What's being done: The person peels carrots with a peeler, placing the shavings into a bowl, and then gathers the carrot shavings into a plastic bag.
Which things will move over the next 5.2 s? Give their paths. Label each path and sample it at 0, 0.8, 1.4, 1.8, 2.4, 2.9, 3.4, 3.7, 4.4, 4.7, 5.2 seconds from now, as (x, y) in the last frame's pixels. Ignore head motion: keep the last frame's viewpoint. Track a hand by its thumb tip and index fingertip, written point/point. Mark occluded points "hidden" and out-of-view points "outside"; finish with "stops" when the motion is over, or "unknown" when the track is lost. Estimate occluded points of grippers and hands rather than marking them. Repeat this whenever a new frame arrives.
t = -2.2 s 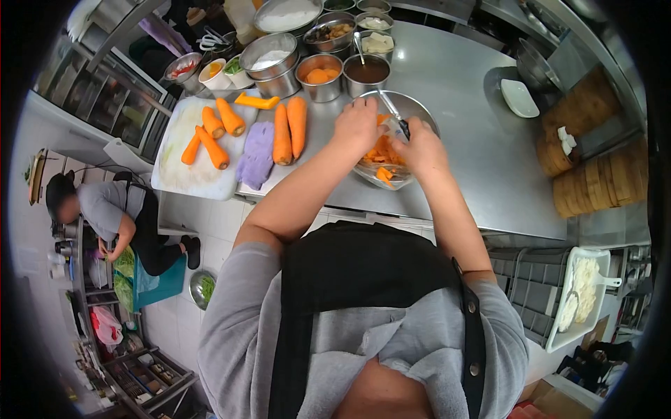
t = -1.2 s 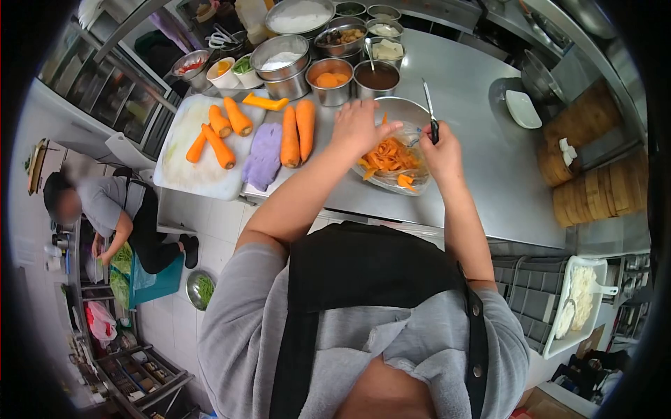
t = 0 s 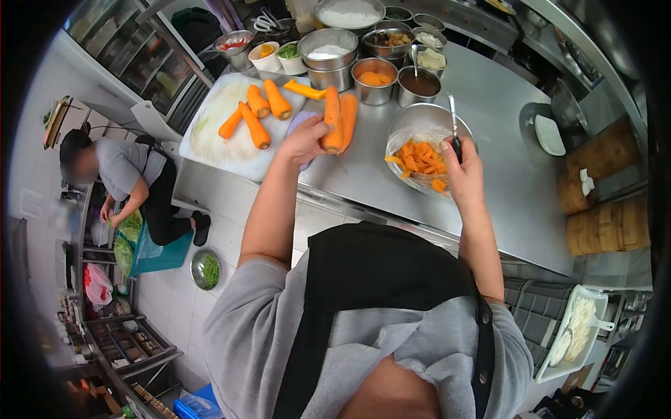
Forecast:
large carrot: (332, 119) (407, 129) (415, 129) (397, 162) (388, 140) (414, 125) (416, 182) (389, 148) (356, 152) (356, 157) (352, 155)
black-handled metal peeler: (455, 128) (448, 133) (426, 152) (414, 140) (418, 148) (420, 154) (444, 132) (434, 146) (400, 200) (396, 200) (431, 153)
strip of carrot peel: hidden hidden hidden hidden hidden hidden (422, 212) (422, 212) (406, 217) (406, 217) hidden
left hand: (333, 127)/(334, 116) (397, 112)/(414, 119) (407, 109)/(421, 123) (389, 144)/(403, 159) (377, 124)/(396, 137) (404, 109)/(420, 120) (410, 167)/(422, 181) (378, 135)/(399, 148) (348, 139)/(360, 145) (347, 146)/(359, 153) (343, 144)/(355, 149)
right hand: (443, 145)/(448, 144) (449, 148)/(445, 146) (431, 170)/(438, 173) (424, 154)/(423, 160) (426, 161)/(425, 169) (427, 170)/(436, 175) (452, 144)/(447, 149) (443, 142)/(425, 158) (411, 211)/(409, 196) (410, 212)/(408, 201) (430, 169)/(435, 157)

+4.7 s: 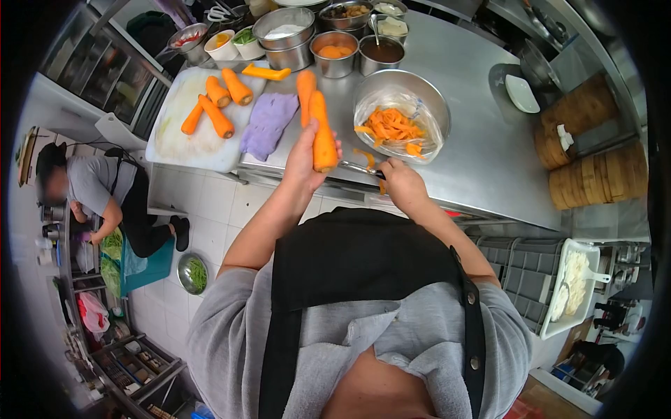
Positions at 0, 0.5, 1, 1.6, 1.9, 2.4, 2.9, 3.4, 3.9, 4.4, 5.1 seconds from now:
large carrot: (323, 131) (318, 129) (343, 117) (358, 87) (361, 86) (363, 83) (372, 86) (389, 95) (384, 81) (386, 100) (371, 90)
black-handled metal peeler: (370, 171) (401, 115) (399, 115) (394, 127) (399, 125) (385, 136) (389, 131) (405, 113) (395, 127) (394, 124) (414, 113)
left hand: (312, 120)/(326, 126) (307, 118)/(321, 122) (332, 106)/(352, 107) (343, 75)/(359, 76) (347, 68)/(362, 73) (350, 67)/(357, 64) (363, 78)/(360, 70) (376, 80)/(379, 75) (377, 75)/(365, 62) (377, 76)/(383, 79) (359, 76)/(368, 67)
right hand: (387, 180)/(383, 170) (402, 132)/(405, 120) (399, 125)/(400, 131) (401, 146)/(407, 138) (407, 144)/(409, 136) (397, 151)/(398, 138) (397, 145)/(398, 134) (413, 131)/(413, 126) (401, 141)/(404, 132) (401, 135)/(409, 128) (422, 121)/(410, 130)

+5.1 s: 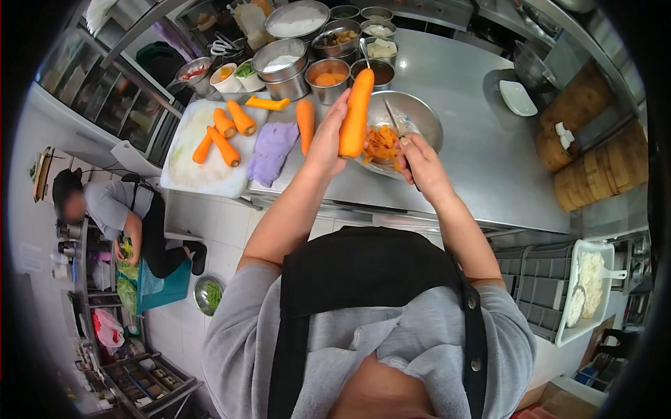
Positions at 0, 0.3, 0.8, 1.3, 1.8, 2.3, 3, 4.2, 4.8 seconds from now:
large carrot: (355, 114) (350, 111) (354, 104) (351, 106) (363, 127) (358, 169) (343, 119) (354, 171) (351, 105)
black-handled metal peeler: (398, 132) (389, 130) (373, 146) (371, 149) (369, 128) (376, 120) (365, 140) (369, 124) (366, 138)
left hand: (341, 103)/(352, 93) (334, 103)/(354, 103) (336, 93)/(358, 99) (334, 97)/(349, 98) (347, 115)/(363, 113) (345, 159)/(357, 147) (325, 111)/(344, 115) (340, 164)/(358, 171) (339, 99)/(350, 100)
right hand: (405, 139)/(397, 149) (396, 146)/(390, 146) (384, 160)/(393, 157) (381, 163)/(390, 158) (380, 141)/(387, 142) (388, 133)/(389, 138) (376, 153)/(383, 154) (382, 138)/(389, 145) (382, 156)/(393, 160)

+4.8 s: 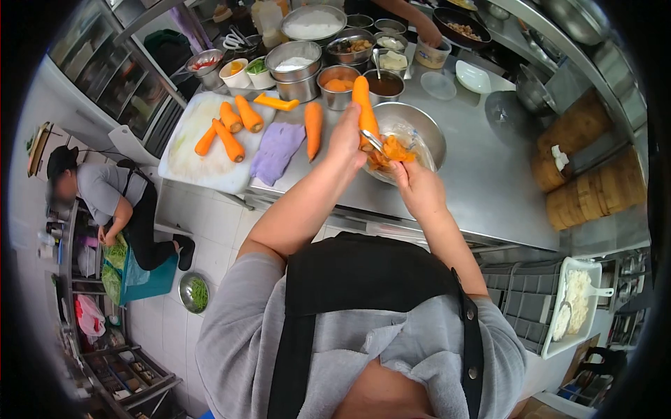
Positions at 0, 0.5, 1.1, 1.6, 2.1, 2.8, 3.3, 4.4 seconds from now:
large carrot: (365, 112) (389, 137) (366, 174) (372, 129) (368, 148) (363, 104) (376, 120) (373, 165)
black-handled metal peeler: (377, 146) (397, 133) (389, 122) (382, 140) (397, 117) (377, 136) (390, 120) (387, 111)
left hand: (354, 105)/(364, 107) (377, 125)/(387, 125) (352, 160)/(365, 159) (359, 120)/(371, 118) (358, 138)/(370, 141) (351, 98)/(357, 97) (364, 115)/(378, 116) (363, 156)/(377, 162)
right hand: (392, 164)/(401, 169) (409, 149)/(413, 154) (402, 139)/(403, 144) (400, 157)/(404, 160) (411, 137)/(413, 142) (397, 157)/(402, 161) (406, 141)/(408, 144) (402, 130)/(402, 135)

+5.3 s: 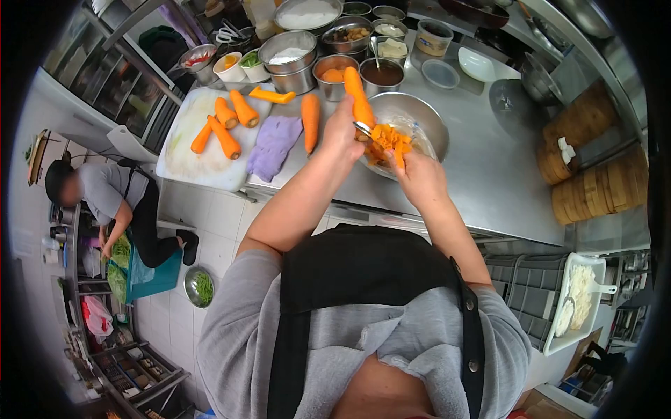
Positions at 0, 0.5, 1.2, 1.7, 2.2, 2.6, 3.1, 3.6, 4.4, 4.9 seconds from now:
large carrot: (359, 102) (370, 136) (348, 125) (360, 103) (373, 135) (360, 163) (354, 111) (370, 103) (357, 143) (355, 153)
black-handled metal peeler: (366, 132) (377, 115) (374, 125) (374, 136) (382, 117) (375, 111) (372, 127) (377, 139) (370, 114) (380, 116)
left hand: (347, 96)/(361, 99) (358, 128)/(374, 134) (339, 116)/(353, 122) (349, 94)/(366, 102) (362, 127)/(377, 134) (352, 156)/(367, 159) (344, 99)/(357, 105) (360, 92)/(371, 97) (351, 136)/(364, 142) (348, 144)/(359, 141)
right hand: (386, 153)/(401, 163) (389, 132)/(400, 146) (388, 141)/(390, 148) (387, 153)/(406, 165) (393, 133)/(402, 148) (389, 127)/(395, 136) (389, 148)/(397, 157) (393, 159)/(403, 165) (385, 133)/(392, 140) (396, 136)/(401, 143)

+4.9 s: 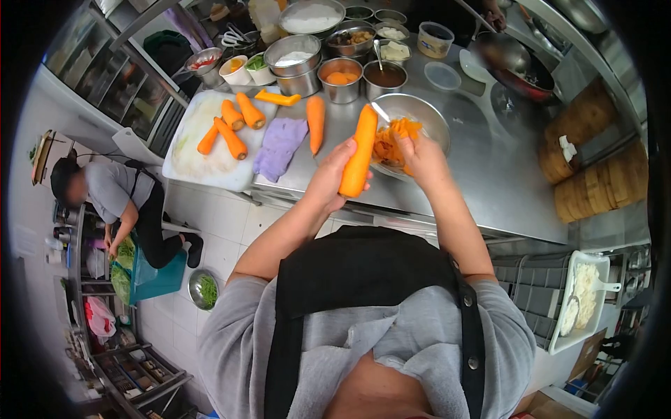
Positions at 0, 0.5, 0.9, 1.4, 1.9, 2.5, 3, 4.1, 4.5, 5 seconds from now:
large carrot: (360, 151) (363, 165) (354, 120) (375, 98) (382, 137) (354, 130) (376, 97) (354, 117) (369, 100) (370, 146)
black-handled metal peeler: (384, 115) (382, 114) (389, 117) (386, 131) (395, 104) (390, 109) (383, 128) (376, 115) (376, 130) (383, 106)
left hand: (353, 142)/(363, 140) (361, 166)/(364, 151) (341, 110)/(357, 117) (363, 88)/(375, 92) (374, 125)/(388, 128) (341, 120)/(362, 128) (365, 85)/(378, 93) (342, 105)/(358, 113) (356, 91)/(372, 100) (365, 138)/(376, 137)
right hand: (400, 135)/(404, 142) (399, 132)/(403, 136) (403, 137)/(404, 133) (406, 153)/(417, 156) (410, 124)/(416, 129) (406, 129)/(409, 132) (404, 152)/(417, 155) (395, 137)/(405, 141) (398, 150)/(411, 154) (404, 125)/(409, 126)

